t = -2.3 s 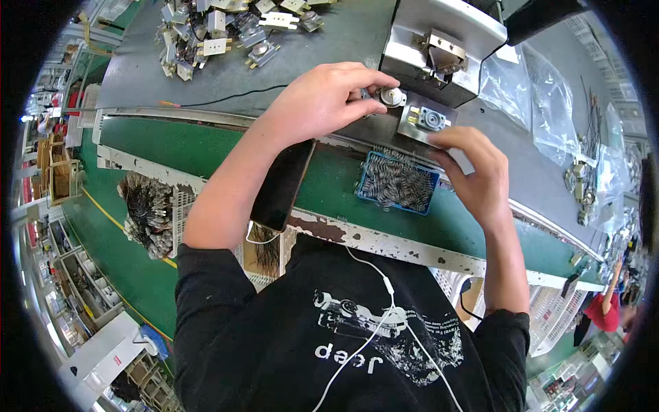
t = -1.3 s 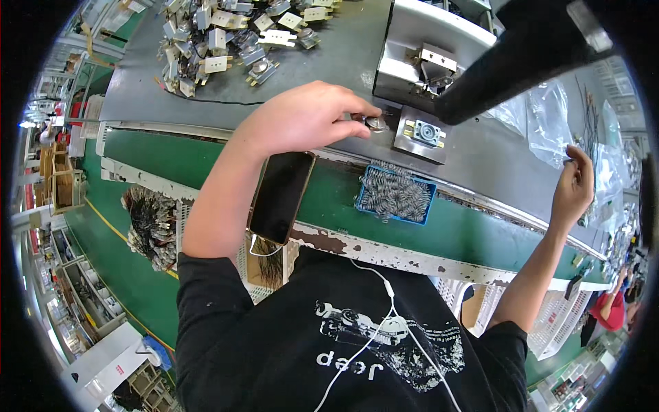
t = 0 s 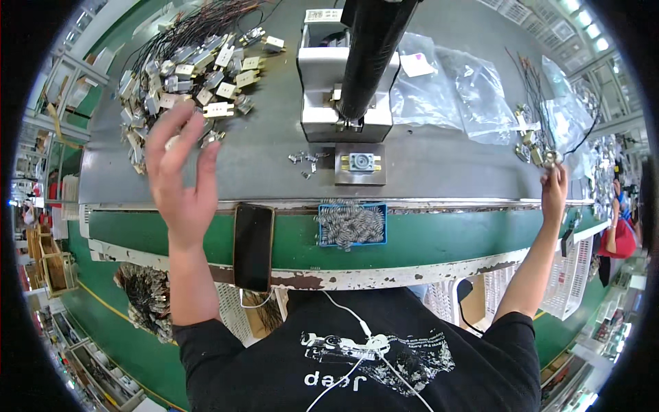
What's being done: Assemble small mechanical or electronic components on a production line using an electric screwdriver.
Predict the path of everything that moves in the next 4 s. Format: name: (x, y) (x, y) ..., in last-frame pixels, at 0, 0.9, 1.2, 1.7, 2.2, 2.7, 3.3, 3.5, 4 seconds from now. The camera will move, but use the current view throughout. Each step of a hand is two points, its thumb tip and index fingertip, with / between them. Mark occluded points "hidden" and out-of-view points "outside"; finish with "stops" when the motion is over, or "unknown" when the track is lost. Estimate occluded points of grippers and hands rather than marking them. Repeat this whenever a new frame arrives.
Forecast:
metal thermostat head with wire: (551, 160) (550, 176) stops
blue-gray switch base with brass terminals: (360, 162) (360, 162) (353, 169) (485, 116) hidden hidden hidden hidden hidden
metal thermostat with wire: (274, 44) (274, 44) (270, 47) (251, 57) (323, 201) (426, 218) (404, 171) (389, 171) (353, 160)
left hand: (215, 143)/(199, 118) (258, 96)/(247, 73) (273, 56)/(276, 39) (261, 67)/(247, 54) (346, 210)/(313, 177) (323, 141)/(327, 105) (273, 200)/(285, 181) (296, 197)/(311, 176) (310, 174)/(311, 167)
right hand: (554, 168)/(553, 158) (400, 153)/(383, 147) (362, 174)/(348, 159) (480, 128)/(483, 115) (422, 153)/(406, 127) (419, 201)/(397, 134) (408, 189)/(383, 159) (395, 183)/(376, 153) (370, 171)/(362, 158)

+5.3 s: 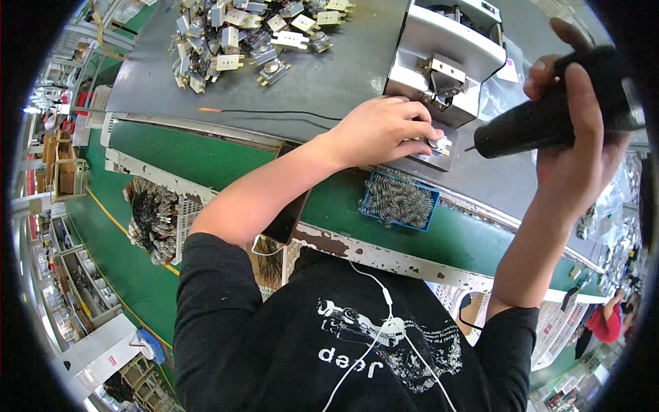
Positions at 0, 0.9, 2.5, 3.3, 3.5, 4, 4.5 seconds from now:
black electric screwdriver: (561, 111) (568, 135) (544, 125) (577, 151) (583, 153) (581, 159) (523, 97)
left hand: (425, 153)/(437, 139) (425, 155)/(436, 137) (430, 153)/(438, 141) (442, 157)/(446, 154) (446, 155)/(448, 153) (438, 124)/(443, 106) (425, 152)/(420, 130)

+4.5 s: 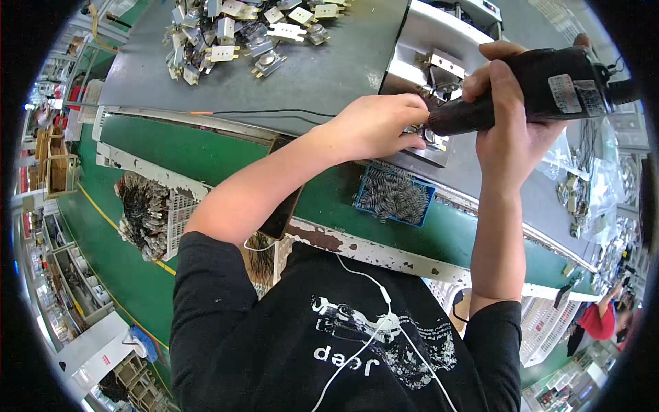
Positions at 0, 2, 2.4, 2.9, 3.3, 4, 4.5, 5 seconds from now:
black electric screwdriver: (525, 93) (538, 66) stops
metal thermostat with wire: (428, 135) (398, 131) (387, 133) (378, 117) (380, 120) (386, 114) (382, 125) (379, 130)
left hand: (422, 146)/(417, 124) (386, 142)/(405, 120) (374, 142)/(393, 120) (367, 132)/(382, 105) (367, 129)/(383, 104) (375, 130)/(388, 105) (370, 138)/(382, 113) (366, 144)/(379, 117)
right hand: (496, 67)/(562, 37) (439, 141)/(436, 127) (451, 156)/(455, 146) (464, 166)/(465, 154) (463, 157)/(467, 153) (475, 158)/(469, 144) (484, 169)/(490, 155) (488, 166)/(491, 157)

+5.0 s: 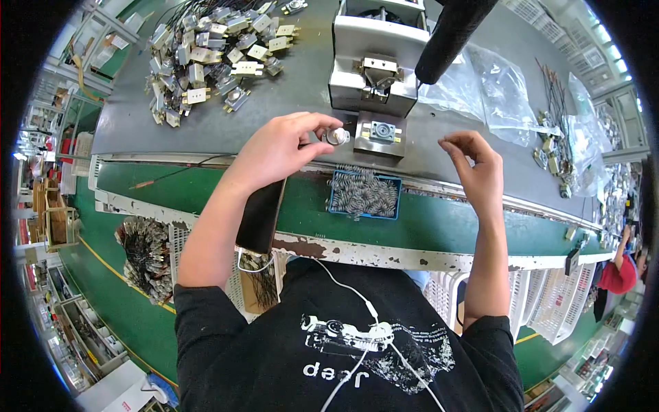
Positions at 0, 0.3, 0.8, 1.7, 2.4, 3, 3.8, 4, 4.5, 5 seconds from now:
metal thermostat with wire: (335, 136) (336, 137) (344, 136) (345, 138) (345, 139) (348, 138) (352, 140) (354, 139) (380, 142) (366, 121)
left hand: (327, 151)/(335, 126) (326, 151)/(335, 125) (332, 149)/(343, 124) (336, 153)/(347, 127) (341, 153)/(347, 131) (342, 150)/(349, 127) (343, 152)/(350, 131) (344, 149)/(354, 127) (363, 158)/(379, 130) (357, 134)/(368, 111)
right hand: (448, 146)/(449, 137) (394, 189)/(391, 177) (403, 186)/(394, 172) (506, 122)/(514, 113) (501, 132)/(508, 133) (521, 129)/(525, 129) (401, 136)/(396, 126) (397, 134)/(393, 124) (385, 159)/(392, 111) (456, 102)/(484, 62)

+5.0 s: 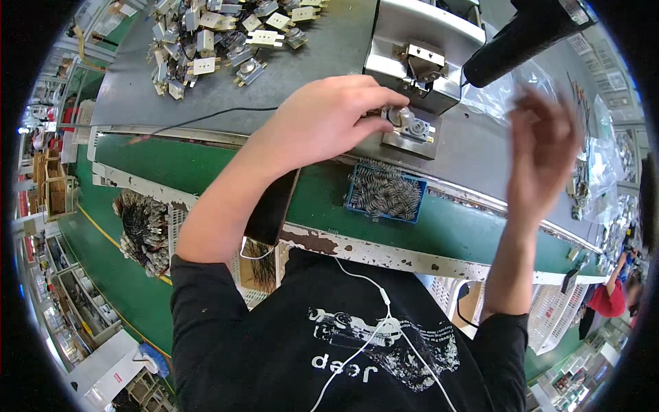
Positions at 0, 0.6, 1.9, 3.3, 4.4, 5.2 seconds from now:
black electric screwdriver: (525, 37) (547, 72) (508, 85) (495, 75) (495, 63) (511, 35)
metal thermostat with wire: (399, 116) (417, 128) (419, 128) (420, 130) (417, 130) (422, 132)
left hand: (388, 130)/(403, 105) (407, 136)/(415, 118) (411, 139)/(408, 122) (411, 140)/(407, 120) (407, 142)/(407, 122) (412, 140)/(420, 122)
right hand: (505, 118)/(544, 83) (548, 19)/(556, 3) (487, 49)/(539, 27) (456, 45)/(529, 2) (456, 41)/(471, 4) outside

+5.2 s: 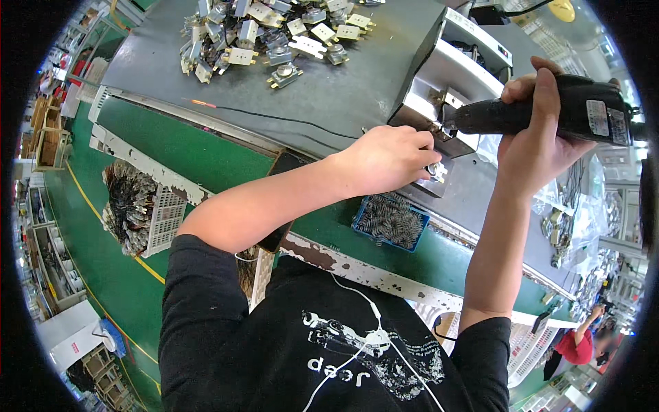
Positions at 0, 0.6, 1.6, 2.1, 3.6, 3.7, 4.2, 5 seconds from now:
black electric screwdriver: (541, 111) (535, 92) (545, 147) (536, 152) (541, 135) (543, 133) (537, 104) (537, 104)
metal thermostat with wire: (435, 170) (435, 172) (434, 169) (433, 170) (416, 171) (379, 141) hidden hidden
blue-gray switch base with brass terminals: hidden hidden hidden hidden (421, 176) (388, 141) hidden hidden
left hand: (423, 175)/(435, 160) (423, 176)/(434, 162) (424, 175)/(433, 160) (424, 178)/(433, 160) (390, 174)/(404, 161) (352, 150)/(368, 137) (189, 234)/(183, 226) (348, 170)/(345, 126)
right hand: (539, 74)/(570, 73) (532, 73)/(562, 27) (539, 113)/(575, 94) (522, 125)/(547, 117) (542, 123)/(581, 108) (552, 132)/(587, 127) (583, 155)/(627, 161) (422, 202)/(405, 141)

